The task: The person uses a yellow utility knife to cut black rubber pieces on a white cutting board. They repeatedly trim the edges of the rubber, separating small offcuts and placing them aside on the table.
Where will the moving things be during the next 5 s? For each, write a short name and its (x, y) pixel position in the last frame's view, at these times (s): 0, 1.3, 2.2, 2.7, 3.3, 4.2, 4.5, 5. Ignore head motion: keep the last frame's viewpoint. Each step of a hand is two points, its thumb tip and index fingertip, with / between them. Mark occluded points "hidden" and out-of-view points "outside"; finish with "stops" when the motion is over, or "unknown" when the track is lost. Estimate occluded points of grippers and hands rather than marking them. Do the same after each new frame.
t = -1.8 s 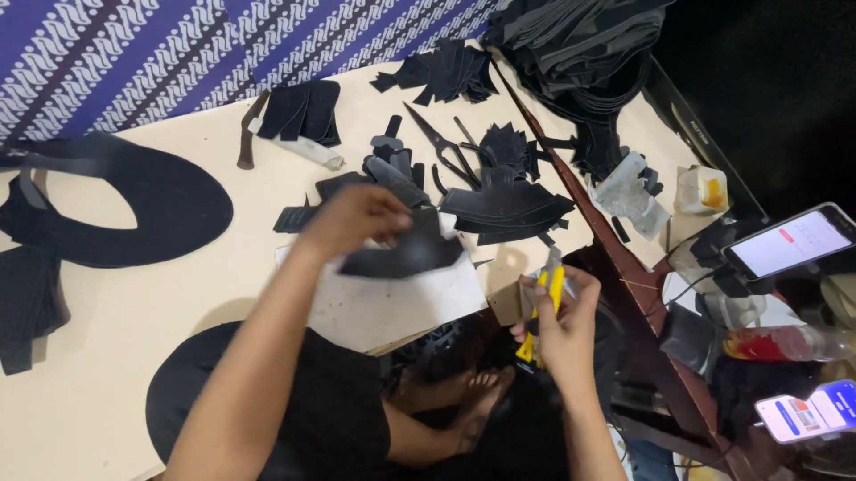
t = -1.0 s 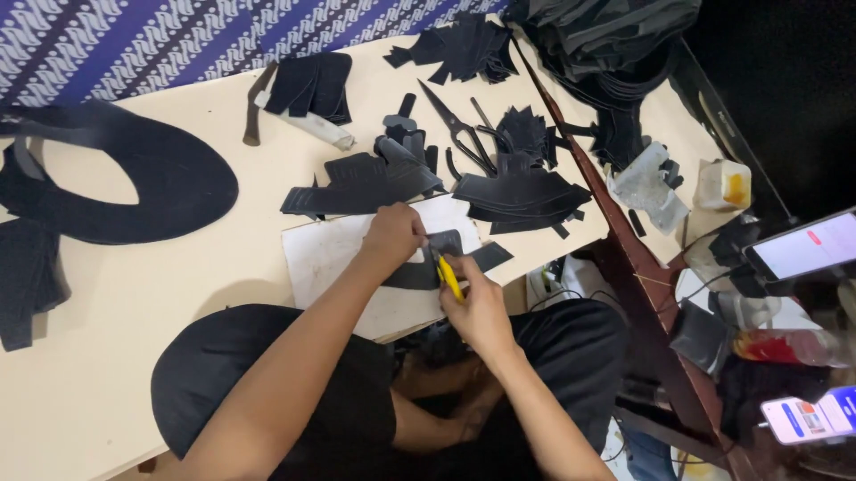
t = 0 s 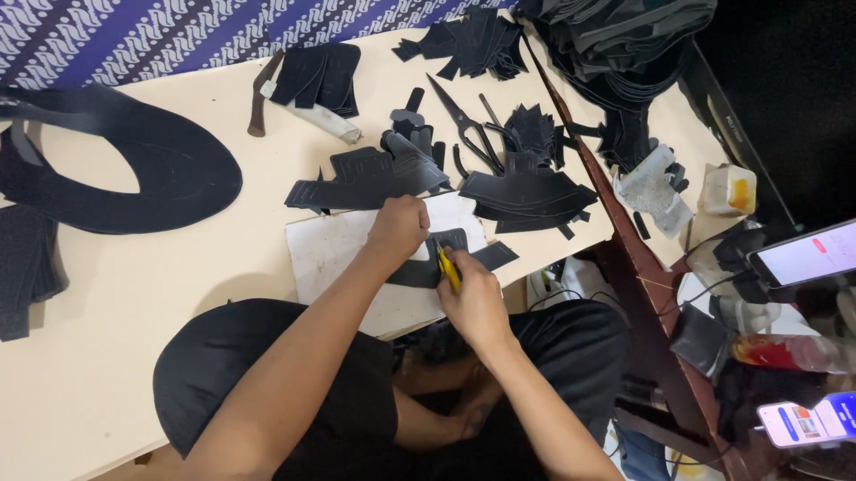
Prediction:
yellow utility knife: (451, 271) (443, 274) (504, 254) (505, 243) (457, 274) (447, 271) (441, 266) (438, 270)
black rubber piece with tab: (439, 263) (438, 263) (458, 268) (452, 270) (436, 263) stops
left hand: (424, 233)/(427, 231) (425, 232)/(421, 231) (457, 245)/(457, 231) (453, 249)/(453, 235) (421, 232)/(424, 230) (421, 232)/(421, 228) (429, 229)/(416, 223) (426, 228)/(413, 222)
right hand: (445, 279)/(445, 255) (445, 293)/(446, 266) (471, 242)/(494, 231) (468, 240)/(487, 216) (451, 287)/(451, 252) (442, 281)/(443, 253) stops

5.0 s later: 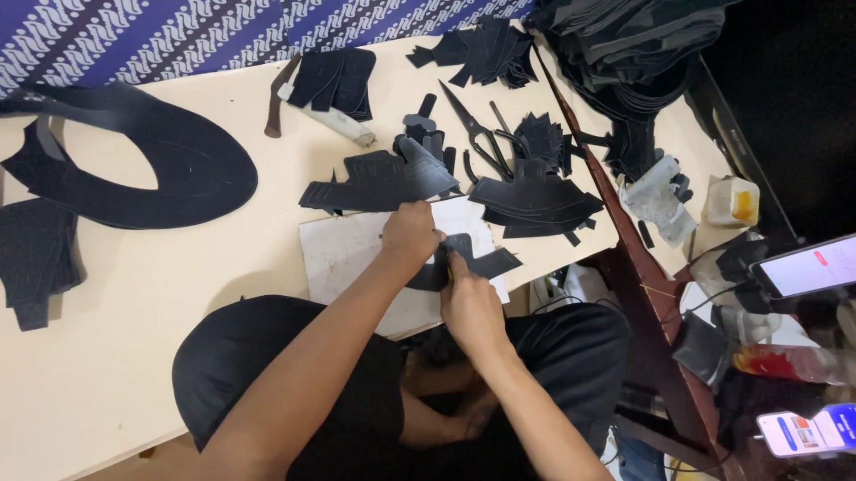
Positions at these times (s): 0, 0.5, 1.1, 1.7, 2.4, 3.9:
yellow utility knife: (448, 273) (449, 280) (477, 285) (530, 263) (523, 262) (468, 270)
black rubber piece with tab: (441, 266) (442, 266) (447, 268) (468, 268) (462, 272) (437, 268)
left hand: (435, 231)/(423, 225) (435, 232)/(423, 224) (443, 253)/(441, 241) (479, 249)/(478, 249) (474, 254)/(477, 245) (438, 242)/(443, 237)
right hand: (452, 289)/(451, 261) (453, 296)/(454, 268) (473, 288)/(478, 262) (495, 252)/(509, 240) (488, 251)/(501, 240) (465, 280)/(467, 258)

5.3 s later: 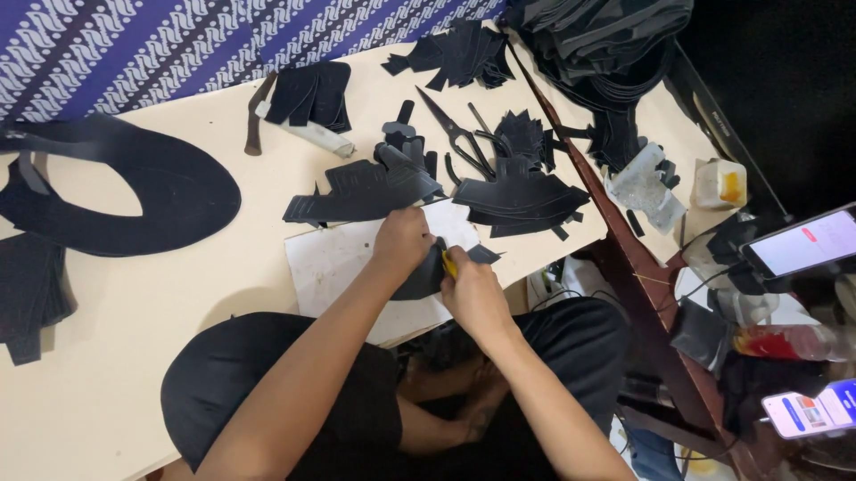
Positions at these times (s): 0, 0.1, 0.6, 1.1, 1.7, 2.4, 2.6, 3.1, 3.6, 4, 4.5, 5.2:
yellow utility knife: (449, 265) (449, 266) (449, 272) (451, 279) (459, 271) (456, 268) (453, 266) (453, 271) (455, 277) (496, 274) (507, 258) (511, 252)
black rubber piece with tab: (428, 273) (427, 274) (430, 274) (431, 275) (431, 275) (429, 274) (429, 274) (429, 274) (432, 274) (446, 272) (445, 272) (454, 278)
left hand: (430, 235)/(422, 233) (428, 235)/(422, 234) (424, 233)/(420, 232) (425, 238)/(421, 234) (430, 261)/(427, 238) (432, 253)/(426, 235) (433, 233)/(424, 225) (429, 236)/(421, 229) (431, 234)/(421, 226) (435, 258)/(429, 237) (460, 253)/(456, 241) (469, 254)/(470, 253)
right hand: (449, 282)/(450, 257) (448, 283)/(448, 257) (450, 291)/(450, 268) (451, 296)/(451, 274) (458, 281)/(458, 260) (453, 281)/(454, 258) (451, 280)/(452, 256) (451, 287)/(453, 263) (454, 295)/(456, 272) (491, 270)/(491, 258) (480, 254)/(486, 235) (482, 255)/(490, 234)

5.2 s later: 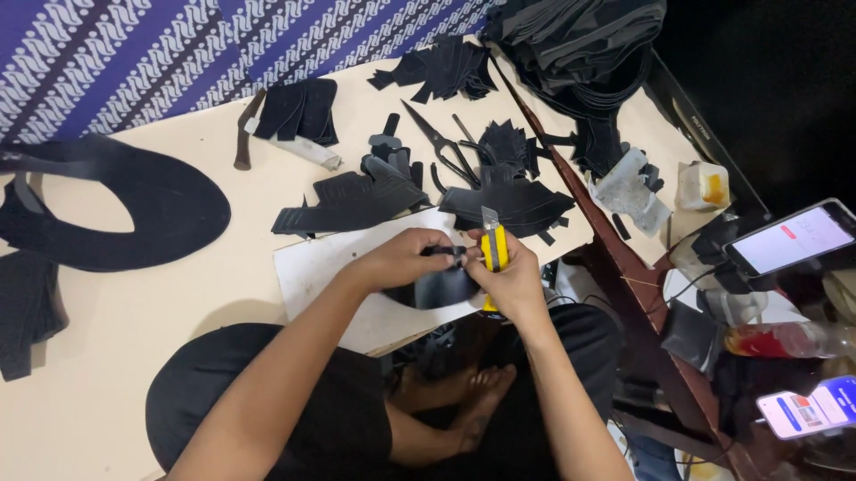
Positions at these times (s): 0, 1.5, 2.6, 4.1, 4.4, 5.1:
yellow utility knife: (494, 257) (499, 254) (529, 291) (414, 173) (508, 286) (475, 253)
black rubber piece with tab: (439, 283) (443, 275) (464, 245) (502, 191) stops
black rubber piece with tab: (352, 203) (352, 203) (352, 203) (349, 191) (371, 264) (419, 268)
left hand: (453, 259)/(455, 259) (462, 246)/(462, 239) (449, 231)/(445, 228) unknown
right hand: (464, 259)/(472, 239) (467, 256)/(482, 238) (518, 258)/(521, 269) (404, 186)/(417, 170) (459, 244)/(476, 244) (471, 266)/(470, 234)

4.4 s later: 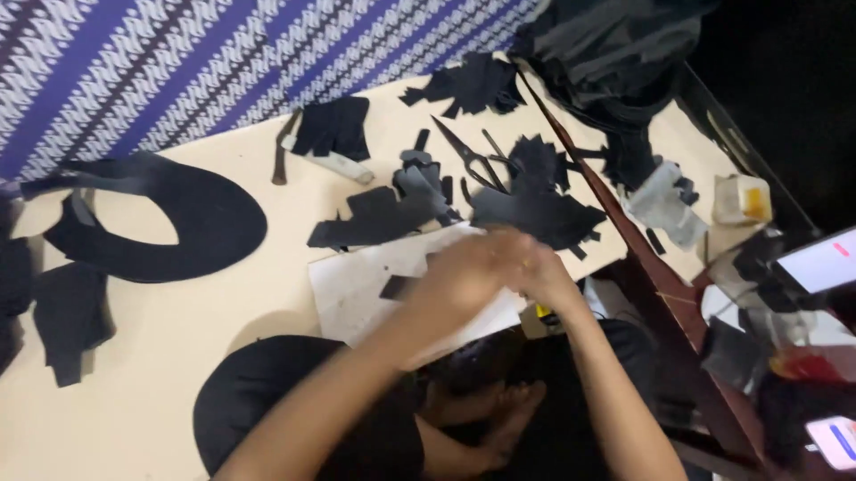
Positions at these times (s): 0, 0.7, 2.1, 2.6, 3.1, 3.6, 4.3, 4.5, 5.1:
yellow utility knife: (543, 307) (512, 275) (463, 289) (462, 288) (459, 290) (459, 294) (461, 296) (460, 296) (516, 276)
black rubber piece with tab: (408, 285) (452, 287) (446, 289) (450, 287) (448, 287) (449, 287) (450, 288) (450, 288) (473, 289)
left hand: (516, 279)/(517, 265) (443, 268)/(447, 254) (439, 264)/(446, 260) (439, 258)/(441, 256) (435, 259)/(443, 257) (435, 259)/(443, 256) (441, 264)/(442, 255) (443, 264)/(444, 256) (471, 269)/(470, 254)
right hand: (493, 265)/(511, 264) (509, 289)/(507, 256) (459, 300)/(459, 279) (457, 300)/(456, 276) (459, 305)/(459, 280) (458, 309)/(460, 284) (460, 312)/(463, 290) (458, 316)/(463, 293) (488, 269)/(505, 249)

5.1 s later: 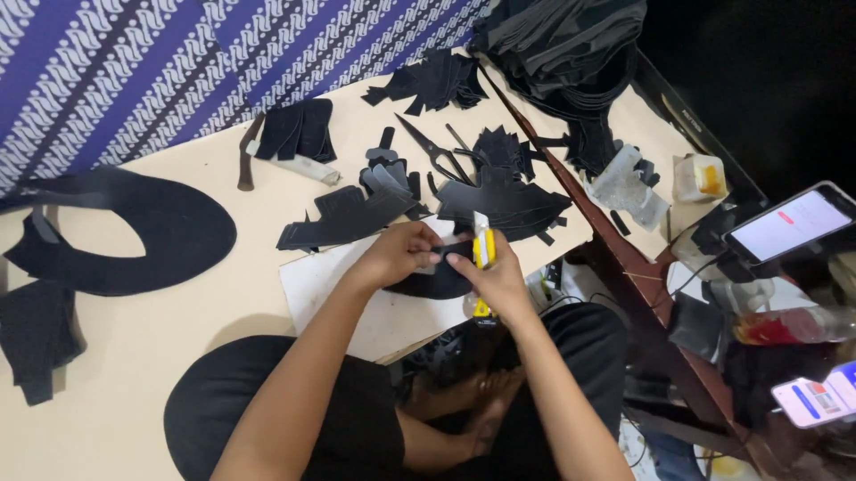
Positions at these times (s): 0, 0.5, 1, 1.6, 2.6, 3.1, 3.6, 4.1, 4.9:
yellow utility knife: (483, 262) (492, 261) (453, 285) (433, 297) (424, 292) (426, 298) (443, 301) (459, 303) (495, 259)
black rubber piece with tab: (439, 277) (439, 282) (422, 291) (421, 293) (421, 289) (424, 289) (425, 287) (426, 289) (440, 284)
left hand: (439, 259)/(438, 244) (448, 263)/(448, 249) (407, 261)/(406, 254) (408, 262)/(408, 259) (412, 261)/(401, 252) (412, 260)/(399, 251) (410, 260)/(400, 251) (417, 277)/(415, 263) (451, 264)/(449, 261)
right hand: (454, 257)/(471, 237) (458, 259)/(469, 241) (449, 300)/(450, 261) (430, 307)/(427, 276) (432, 307)/(426, 276) (432, 314)/(428, 282) (434, 320)/(431, 288) (446, 305)/(453, 281) (464, 262)/(478, 251)

